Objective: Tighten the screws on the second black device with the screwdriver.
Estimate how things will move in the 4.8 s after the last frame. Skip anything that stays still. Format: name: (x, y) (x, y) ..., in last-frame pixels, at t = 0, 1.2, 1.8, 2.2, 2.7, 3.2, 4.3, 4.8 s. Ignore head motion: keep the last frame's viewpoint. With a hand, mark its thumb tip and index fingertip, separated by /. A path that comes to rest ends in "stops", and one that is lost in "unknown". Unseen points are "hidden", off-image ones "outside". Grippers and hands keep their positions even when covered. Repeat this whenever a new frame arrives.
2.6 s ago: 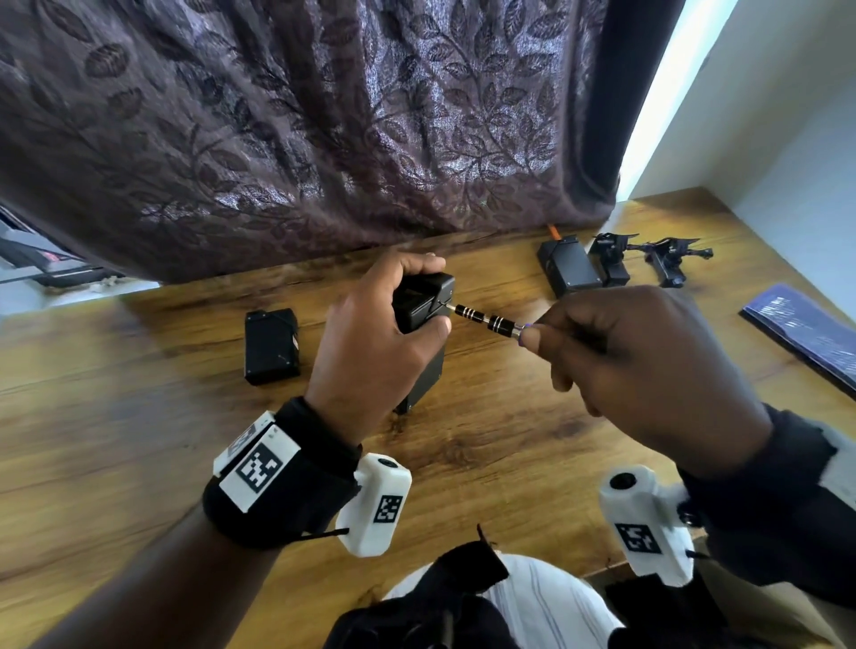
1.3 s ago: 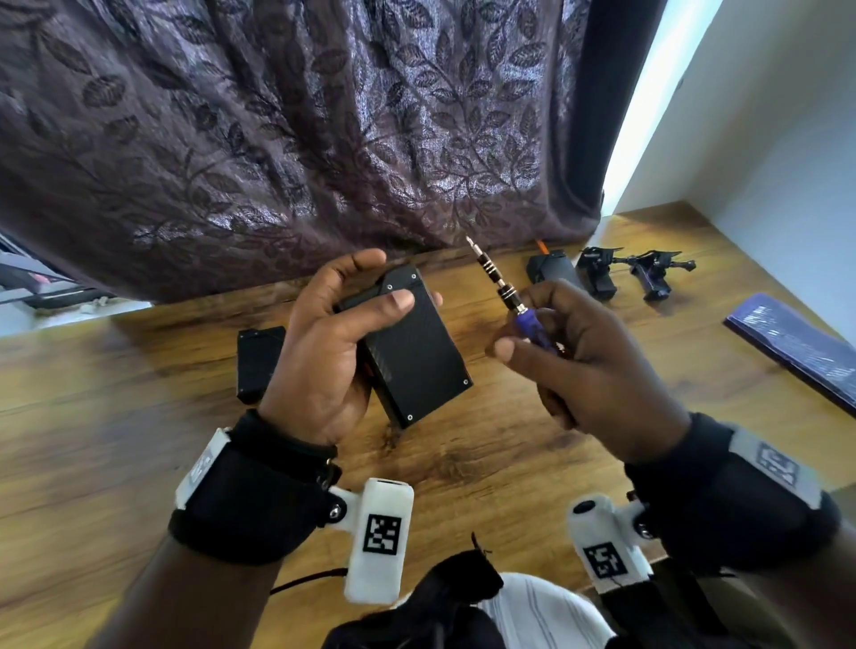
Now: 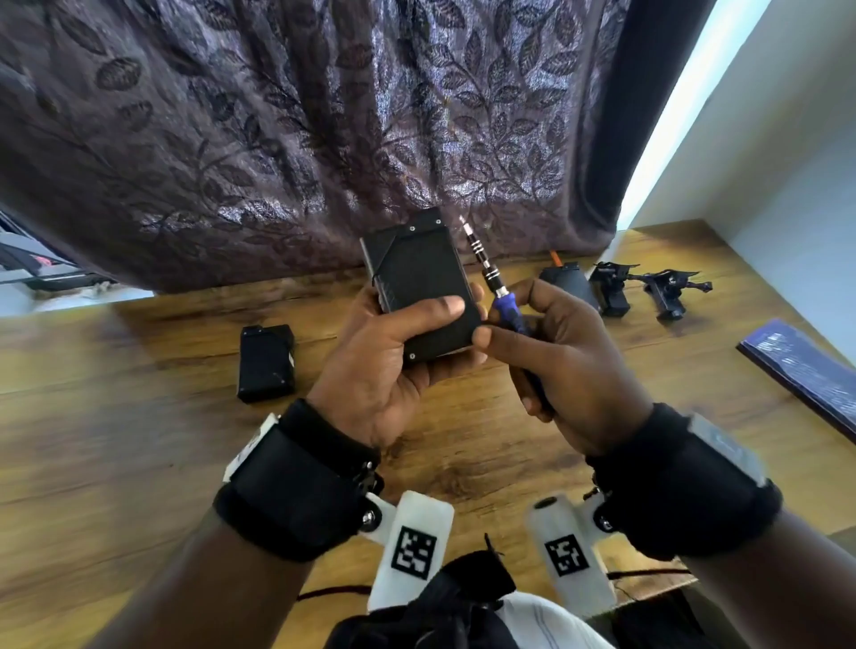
black carbon-patterned box device: (421, 285) (382, 260) (363, 256) (364, 265) (360, 285) (352, 288) (353, 298) (351, 315)
blue and black precision screwdriver: (507, 305) (578, 355) (563, 374) (555, 378) (544, 389) (534, 390) (506, 394) (478, 399)
left hand: (463, 307)/(459, 285) (444, 316)/(421, 264) (427, 321)/(392, 261) (425, 332)/(390, 270) (420, 347)/(371, 281) (403, 348)/(372, 286) (405, 331)/(356, 286) (398, 331)/(359, 297)
right hand: (480, 328)/(490, 319) (609, 386)/(595, 335) (597, 396)/(582, 347) (587, 399)/(570, 357) (567, 406)/(550, 373) (559, 409)/(538, 377) (528, 431)/(519, 399) (476, 435)/(489, 403)

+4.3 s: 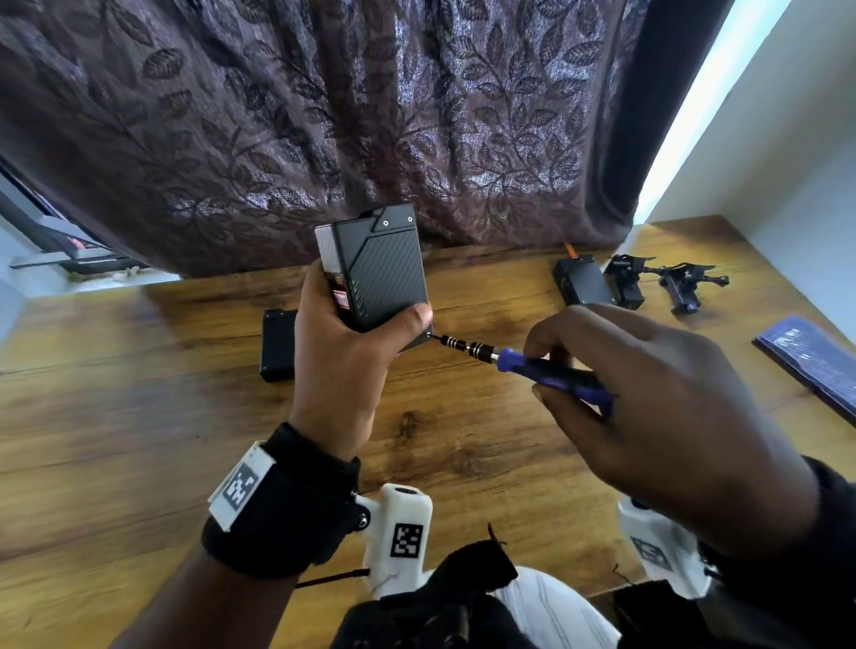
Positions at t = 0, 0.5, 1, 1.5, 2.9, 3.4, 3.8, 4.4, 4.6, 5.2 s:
black carbon-patterned box device: (377, 274) (375, 291) (379, 303) (392, 303) (386, 262) (391, 266) (390, 263) (396, 263) stops
blue and black precision screwdriver: (522, 364) (494, 368) (490, 377) (495, 376) (505, 354) (512, 353) (514, 352) (517, 350) stops
left hand: (426, 306)/(380, 265) (419, 306)/(382, 276) (418, 321)/(380, 289) (426, 322)/(396, 288) (427, 279)/(394, 252) (429, 285)/(400, 254) (430, 282)/(398, 251) (435, 283)/(403, 249) (434, 283)/(401, 249) (440, 284)/(407, 254)
right hand: (541, 399)/(533, 368) (493, 401)/(505, 372) (483, 403)/(496, 382) (495, 412)/(500, 385) (514, 391)/(522, 355) (516, 382)/(532, 357) (520, 384)/(530, 351) (520, 340)/(547, 369) (520, 383)/(534, 357) (529, 335)/(564, 378)

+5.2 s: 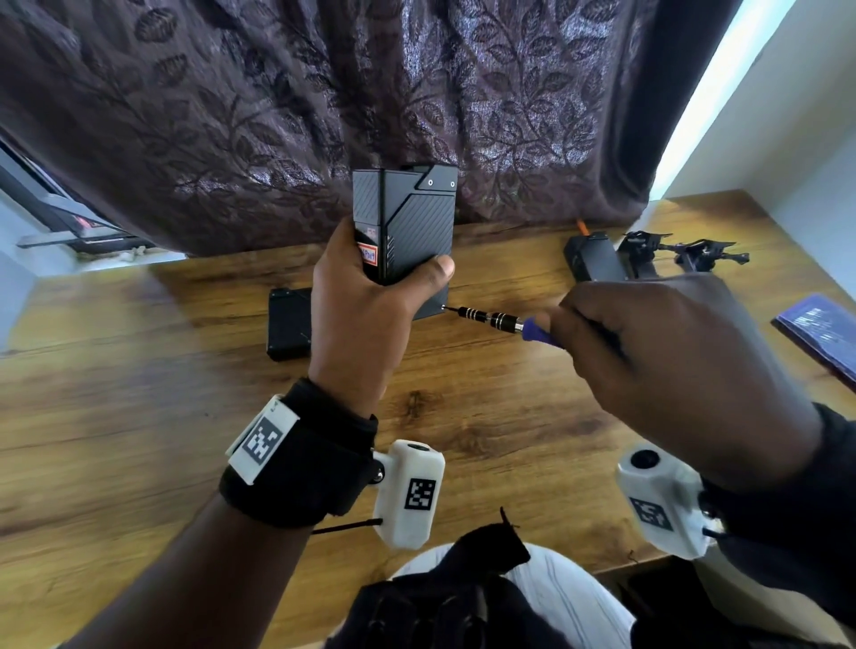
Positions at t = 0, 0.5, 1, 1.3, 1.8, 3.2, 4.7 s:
blue and black precision screwdriver: (531, 329) (533, 335) (528, 337) (530, 329) (532, 337) (528, 331) (509, 340)
left hand: (447, 258)/(413, 227) (449, 264)/(416, 230) (447, 260)/(414, 225) (451, 257)/(417, 222) (454, 270)/(420, 234) (452, 262)/(418, 224) (340, 218)/(399, 225)
right hand: (540, 310)/(576, 355) (520, 358)/(542, 326) (525, 384)/(536, 327) (536, 324)/(555, 347) (525, 354)/(550, 342) (520, 344)/(531, 321) (532, 364)/(512, 322)

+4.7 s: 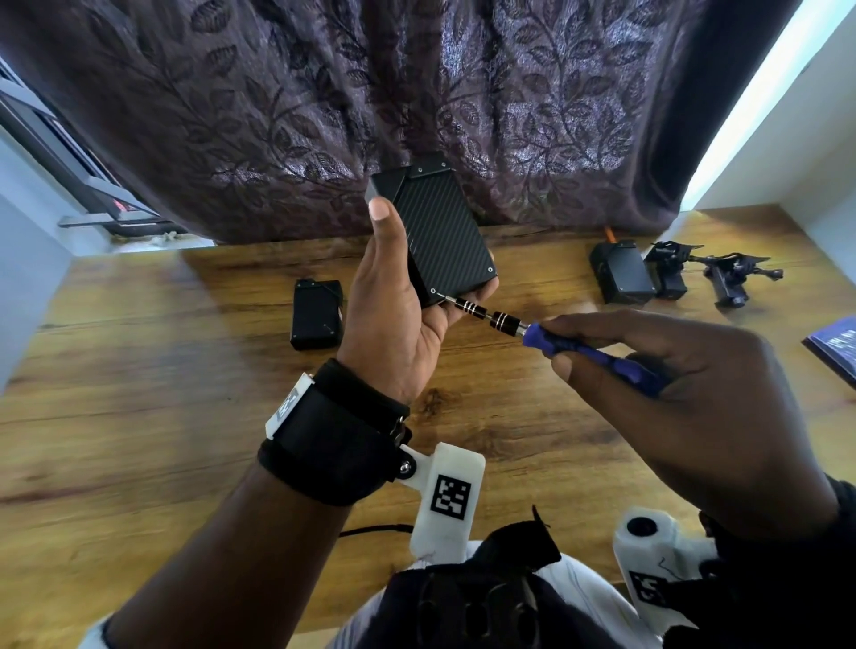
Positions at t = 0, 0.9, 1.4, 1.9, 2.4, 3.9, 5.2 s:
black carbon-patterned box device: (433, 231) (446, 238) (445, 243) (447, 237) (448, 233) (443, 236) (454, 241)
blue and black precision screwdriver: (544, 340) (552, 336) (552, 325) (553, 329) (550, 332) (530, 329) (533, 335)
left hand: (378, 212)/(432, 222) (415, 216)/(446, 202) (420, 216)/(451, 204) (420, 210)/(454, 199) (421, 206)/(455, 197) (425, 209)/(451, 206) (439, 214)/(462, 213)
right hand: (567, 365)/(549, 323) (593, 370)/(575, 333) (570, 354)/(579, 317) (553, 351)/(581, 324) (551, 348)/(576, 338) (534, 327)/(560, 346) (547, 331)/(566, 354)

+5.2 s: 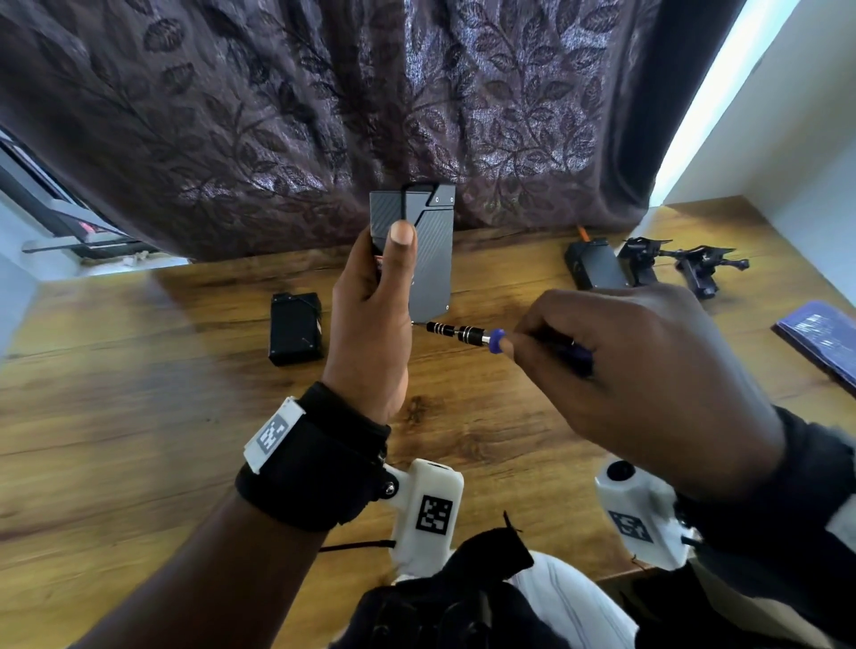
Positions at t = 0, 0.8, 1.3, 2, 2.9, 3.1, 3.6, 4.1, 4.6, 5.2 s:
right hand: (512, 338)/(533, 359) (504, 358)/(533, 349) (510, 337)/(542, 371) (501, 367)/(528, 351) (508, 360)/(528, 351) (497, 360)/(520, 344) (511, 379)/(524, 329) (511, 376)/(524, 346) (503, 354)/(527, 347) (491, 345)/(516, 351)

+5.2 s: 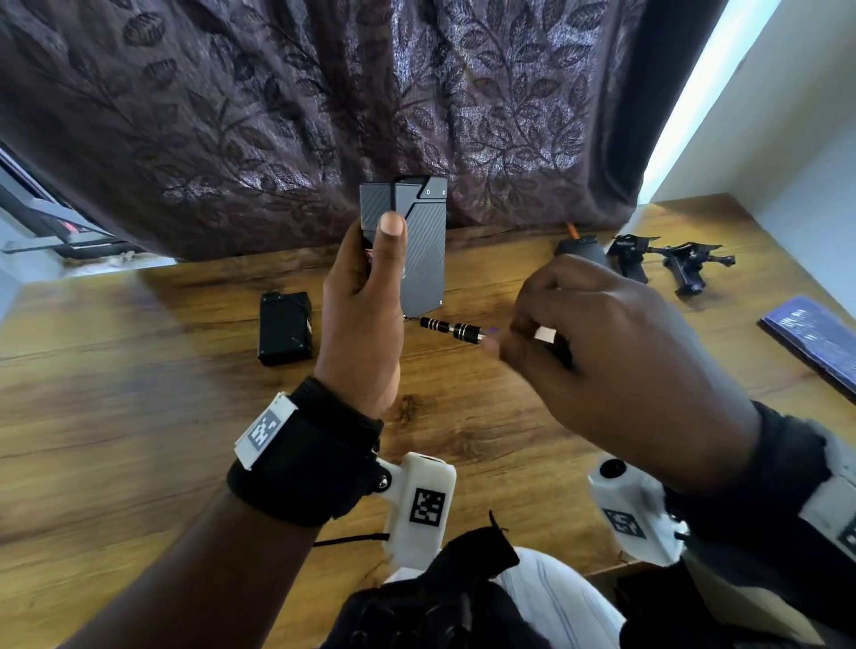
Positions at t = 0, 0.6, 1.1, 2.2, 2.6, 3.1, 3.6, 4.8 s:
black carbon-patterned box device: (412, 245) (417, 248) (409, 247) (402, 262) (398, 268) (399, 263) (397, 267) (299, 387)
blue and black precision screwdriver: (488, 337) (497, 344) (486, 343) (480, 352) (475, 353) (474, 346) (472, 352) (481, 374)
left hand: (395, 214)/(423, 224) (393, 223)/(421, 221) (388, 219)/(413, 221) (379, 240)/(405, 230) (378, 246)/(402, 236) (372, 236)/(397, 227) (370, 241)/(394, 228) (323, 408)/(281, 387)
right hand: (480, 341)/(505, 347) (489, 365)/(519, 348) (486, 343)/(514, 367) (477, 377)/(500, 336) (473, 350)/(492, 342) (466, 356)/(481, 342) (471, 377)/(482, 343) (482, 383)/(501, 395)

